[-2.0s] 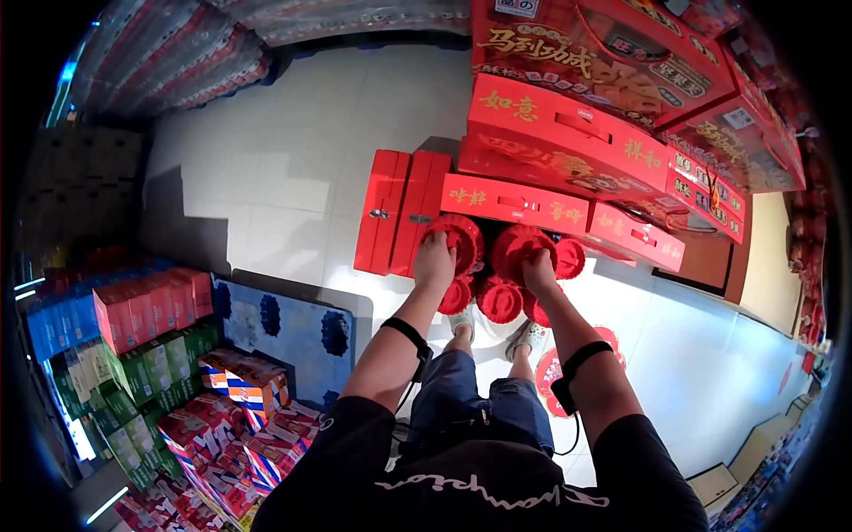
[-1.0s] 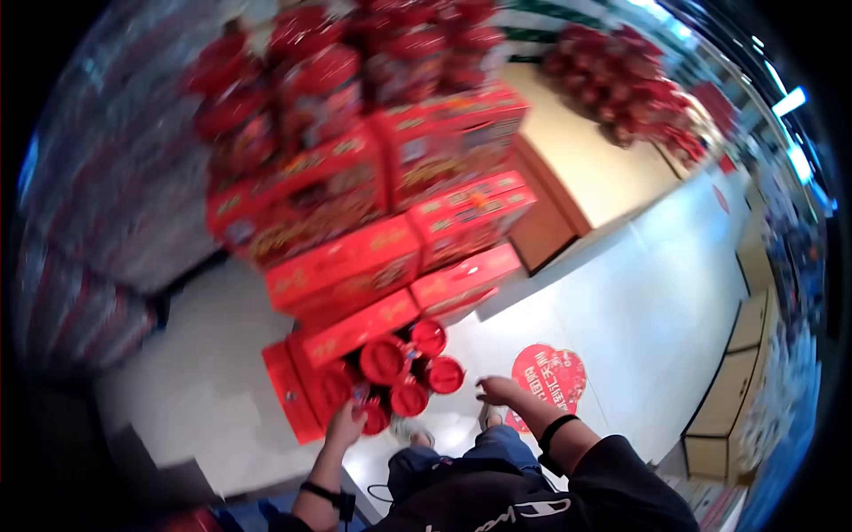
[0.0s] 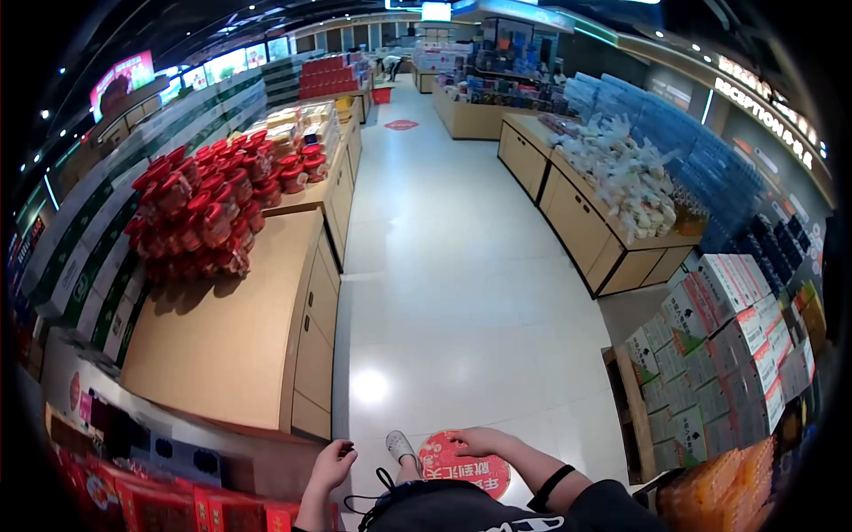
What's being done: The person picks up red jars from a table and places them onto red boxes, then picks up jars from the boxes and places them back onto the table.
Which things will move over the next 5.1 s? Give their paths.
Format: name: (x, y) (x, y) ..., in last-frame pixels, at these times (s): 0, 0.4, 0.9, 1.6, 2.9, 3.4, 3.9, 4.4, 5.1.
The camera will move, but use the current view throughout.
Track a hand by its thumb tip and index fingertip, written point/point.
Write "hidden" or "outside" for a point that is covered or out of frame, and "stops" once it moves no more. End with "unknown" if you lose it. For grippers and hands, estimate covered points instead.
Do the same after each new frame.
red lidded jar: hidden (235, 187) (235, 187) (235, 187) (238, 176) (267, 190) (342, 262) (449, 336) outside
red lidded jar: hidden (256, 161) (256, 161) (256, 161) (302, 142) (294, 166) (294, 221) (310, 327) outside
left hand: (356, 451)/(352, 444) (328, 317)/(326, 315) (313, 232)/(310, 233) (265, 195)/(262, 198) (238, 153)/(234, 155) (258, 167)/(254, 168) (336, 229)/(336, 235) (449, 319)/(456, 326) outside
right hand: (454, 453)/(451, 441) (454, 350)/(458, 343) (388, 221)/(390, 222) (293, 158)/(292, 158) (297, 128)/(295, 127) (293, 154)/(290, 153) (289, 206)/(283, 208) (301, 308)/(295, 320) outside

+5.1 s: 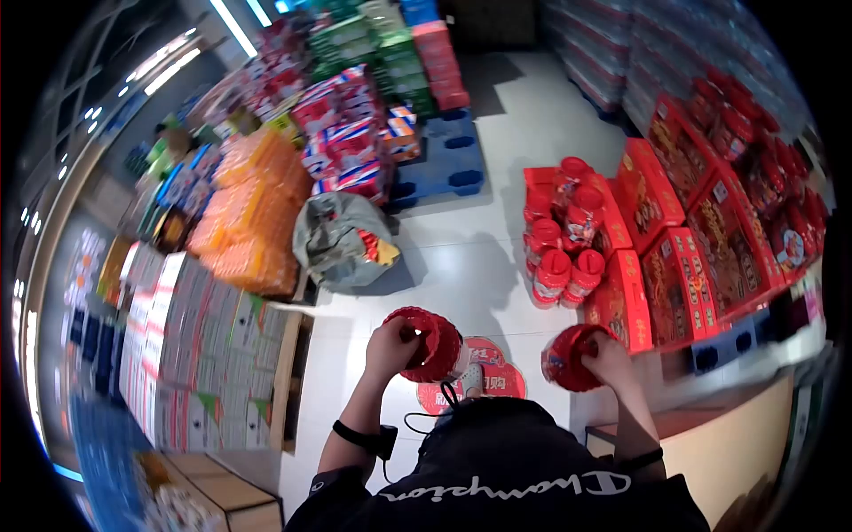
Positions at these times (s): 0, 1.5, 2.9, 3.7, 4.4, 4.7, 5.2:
red lidded jar: (426, 346) (539, 179) stops
red lidded jar: (578, 358) (550, 203) (550, 214) stops
left hand: (419, 337)/(412, 332) (537, 172)/(540, 171) (540, 172)/(539, 170) (540, 167)/(541, 167) (527, 250)/(537, 254) (535, 340)/(545, 342) outside
right hand: (584, 358)/(591, 342) (551, 195)/(555, 205) (555, 204)/(557, 211) (538, 207)/(542, 217) (443, 329)/(442, 342) (451, 394)/(453, 406) (408, 504)/(402, 507)

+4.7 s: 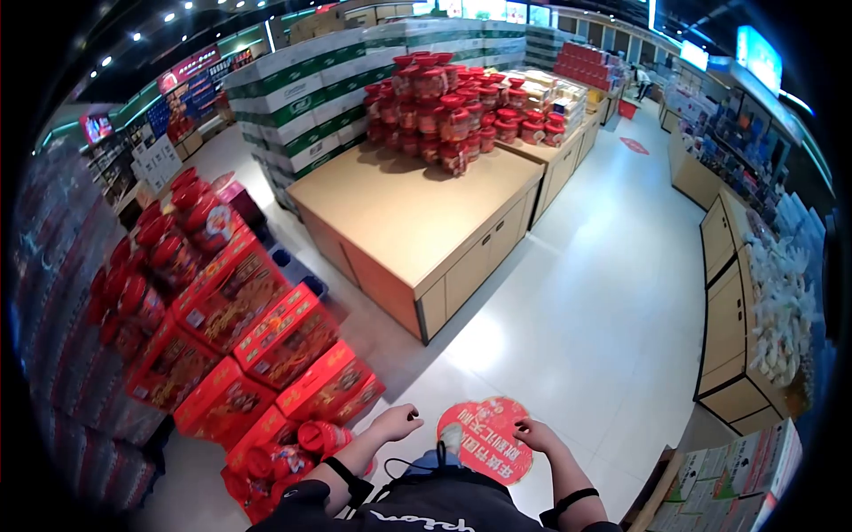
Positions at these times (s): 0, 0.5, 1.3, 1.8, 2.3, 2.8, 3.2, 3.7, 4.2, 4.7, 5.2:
red lidded jar: (455, 121) (455, 121) (455, 121) (453, 117) (449, 123) (471, 112) (518, 171) (605, 277) (558, 361) (433, 457) (344, 480)
red lidded jar: hidden (469, 108) (469, 108) (469, 108) (466, 106) (489, 82) (504, 115) (517, 193) (469, 288) (371, 382) (309, 419)
left hand: (422, 422)/(415, 416) (505, 262)/(498, 262) (486, 120)/(481, 120) (457, 94)/(455, 92) (457, 100)/(454, 101) (481, 89)/(474, 89) (528, 139)/(522, 141) (613, 244)/(612, 250) (568, 340)/(563, 350) (430, 452)/(424, 461) (330, 478)/(329, 482)
right hand: (513, 435)/(518, 426) (596, 362)/(601, 362) (550, 139)/(548, 138) (492, 90)/(488, 87) (467, 94)/(464, 95) (491, 72)/(489, 69) (506, 103)/(503, 100) (516, 174)/(511, 173) (466, 271)/(456, 276) (358, 368)/(345, 372) (303, 417)/(296, 412)

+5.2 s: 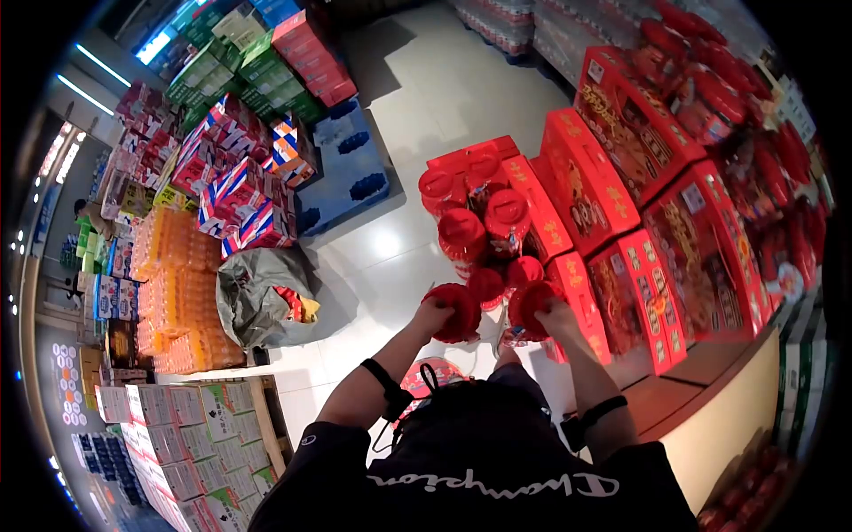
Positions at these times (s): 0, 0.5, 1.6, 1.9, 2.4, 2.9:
red lidded jar: (453, 313) (483, 282) (484, 281) (484, 281) hidden hidden
red lidded jar: (534, 310) (533, 269) (531, 269) (531, 269) (531, 269) hidden
left hand: (454, 310)/(453, 302) (483, 282)/(481, 277) (492, 268)/(485, 266) (508, 269)/(508, 258) (534, 390)/(539, 380) outside
right hand: (537, 311)/(548, 299) (532, 273)/(538, 266) (549, 292)/(552, 285) (577, 380)/(582, 382) (456, 496)/(454, 497) outside

